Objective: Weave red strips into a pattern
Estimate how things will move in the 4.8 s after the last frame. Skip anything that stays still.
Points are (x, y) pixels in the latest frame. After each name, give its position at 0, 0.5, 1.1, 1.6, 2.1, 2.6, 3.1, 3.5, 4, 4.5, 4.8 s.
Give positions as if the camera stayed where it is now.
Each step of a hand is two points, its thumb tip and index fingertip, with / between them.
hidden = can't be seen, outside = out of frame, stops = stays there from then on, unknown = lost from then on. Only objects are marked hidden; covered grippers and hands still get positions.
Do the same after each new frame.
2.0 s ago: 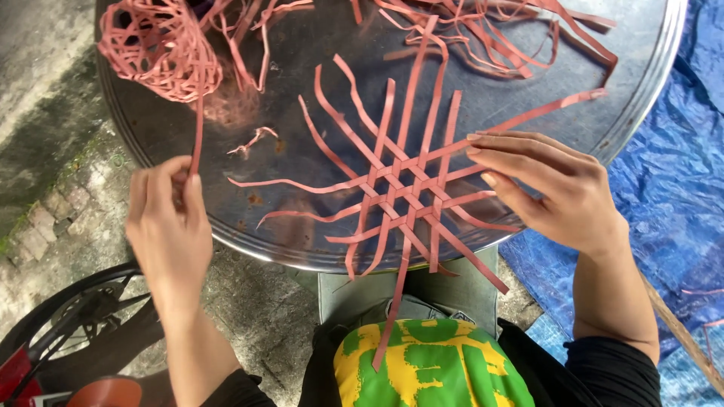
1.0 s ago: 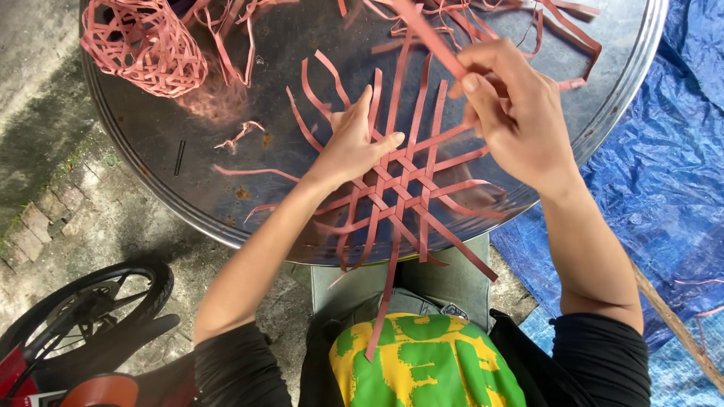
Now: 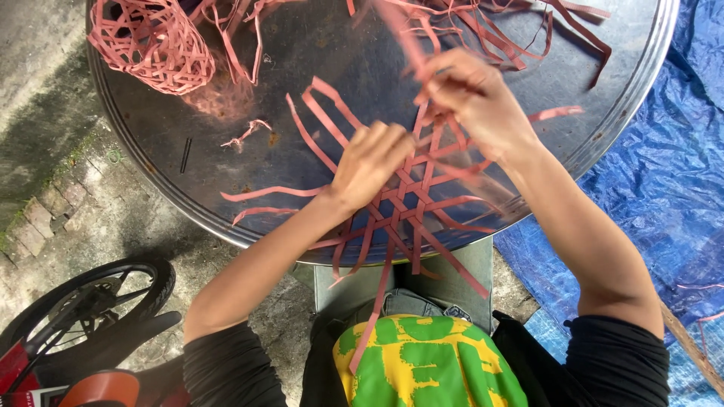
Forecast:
woven red strip lattice: (402, 194) (398, 198) (391, 204) (397, 205) (405, 205) (408, 212) (411, 207) stops
single red strip: (416, 59) (409, 122) (414, 132) (420, 132) (407, 157) (412, 170) (414, 169) (414, 170) (407, 163) (403, 167) (401, 166)
left hand: (392, 141)/(411, 143) (408, 154)/(415, 148) (334, 145)/(323, 130) (314, 159)/(323, 162) (402, 216)/(389, 154) (405, 232)/(388, 170) (409, 230)/(390, 156) (407, 229)/(392, 159) (412, 256)/(393, 180) (419, 257)/(385, 171) (419, 256)/(382, 166)
right hand: (431, 86)/(421, 81) (420, 112)/(410, 121) (428, 122)/(421, 132) (445, 121)/(426, 135) (419, 145)/(409, 150) (411, 149)/(409, 159) (440, 180)/(441, 164) (445, 181)/(441, 174) (464, 179)/(448, 158) (444, 170)/(432, 163) (412, 194)/(407, 170)

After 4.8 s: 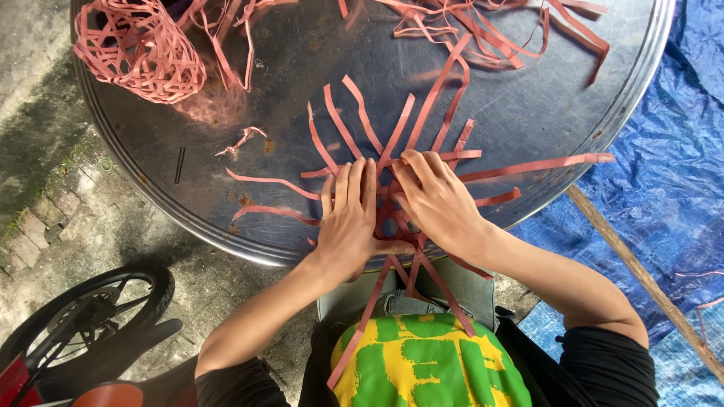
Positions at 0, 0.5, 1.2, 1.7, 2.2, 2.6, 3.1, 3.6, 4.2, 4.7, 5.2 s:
right hand: (403, 191)/(397, 166) (396, 197)/(398, 160) (409, 177)/(420, 142) (436, 155)/(442, 152) (442, 162)/(451, 150) (453, 161)/(452, 145) (461, 171)/(446, 152) (453, 170)/(438, 154) (430, 152)/(432, 152) (398, 199)/(400, 161) (398, 196)/(398, 165)

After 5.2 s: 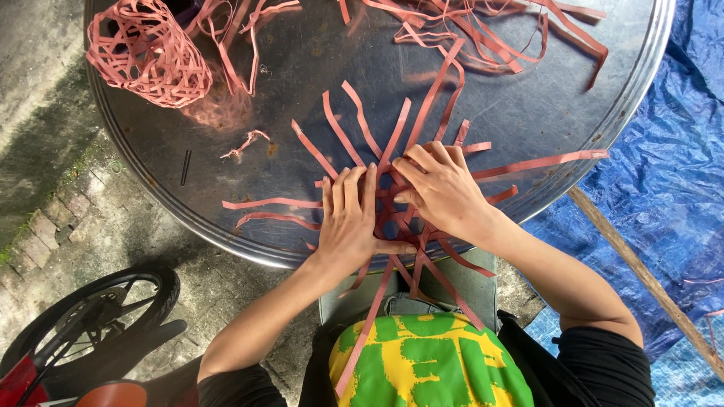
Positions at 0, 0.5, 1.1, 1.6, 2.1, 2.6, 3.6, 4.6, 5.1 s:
left hand: (414, 255)/(374, 166) (415, 252)/(374, 169) (415, 246)/(375, 164) (416, 245)/(376, 167) (417, 243)/(376, 167) (347, 208)/(318, 142) (394, 170)/(387, 139) (383, 158)/(377, 154) (383, 184)/(380, 146)
right hand: (398, 201)/(399, 171) (395, 199)/(400, 172) (402, 200)/(399, 163) (408, 197)/(401, 159) (408, 196)/(399, 163) (412, 201)/(412, 155) (413, 159)/(407, 146) (384, 138)/(385, 141) (412, 171)/(404, 144)

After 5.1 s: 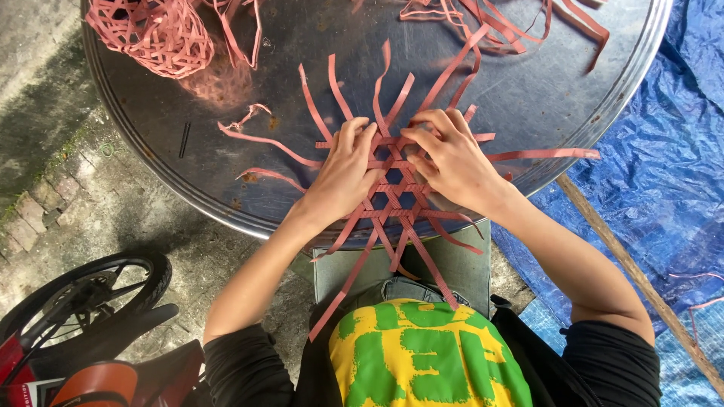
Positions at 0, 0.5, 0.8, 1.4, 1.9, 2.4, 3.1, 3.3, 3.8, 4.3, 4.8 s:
woven red strip lattice: (393, 179) (394, 180) (392, 181) (391, 181) (393, 185) (371, 180) (364, 156) (367, 155) (379, 158) stops
single red strip: (400, 140) (401, 142) (400, 143) (398, 145) (407, 149) (377, 131) (338, 123) (339, 122) (351, 127) stops
left hand: (381, 169)/(379, 131) (383, 190)/(382, 142) (385, 191)/(380, 144) (387, 191)/(380, 144) (370, 178)/(377, 129) (339, 164)/(334, 91) (344, 165)/(308, 105) (343, 171)/(310, 125) (409, 231)/(381, 169) stops
right hand: (410, 157)/(403, 129) (398, 174)/(400, 138) (397, 170)/(397, 143) (397, 168)/(396, 144) (459, 176)/(459, 135) (474, 226)/(469, 214) (393, 240)/(382, 203) (398, 231)/(384, 198) (414, 230)/(400, 201) (412, 238)/(398, 202) (452, 211)/(440, 189)

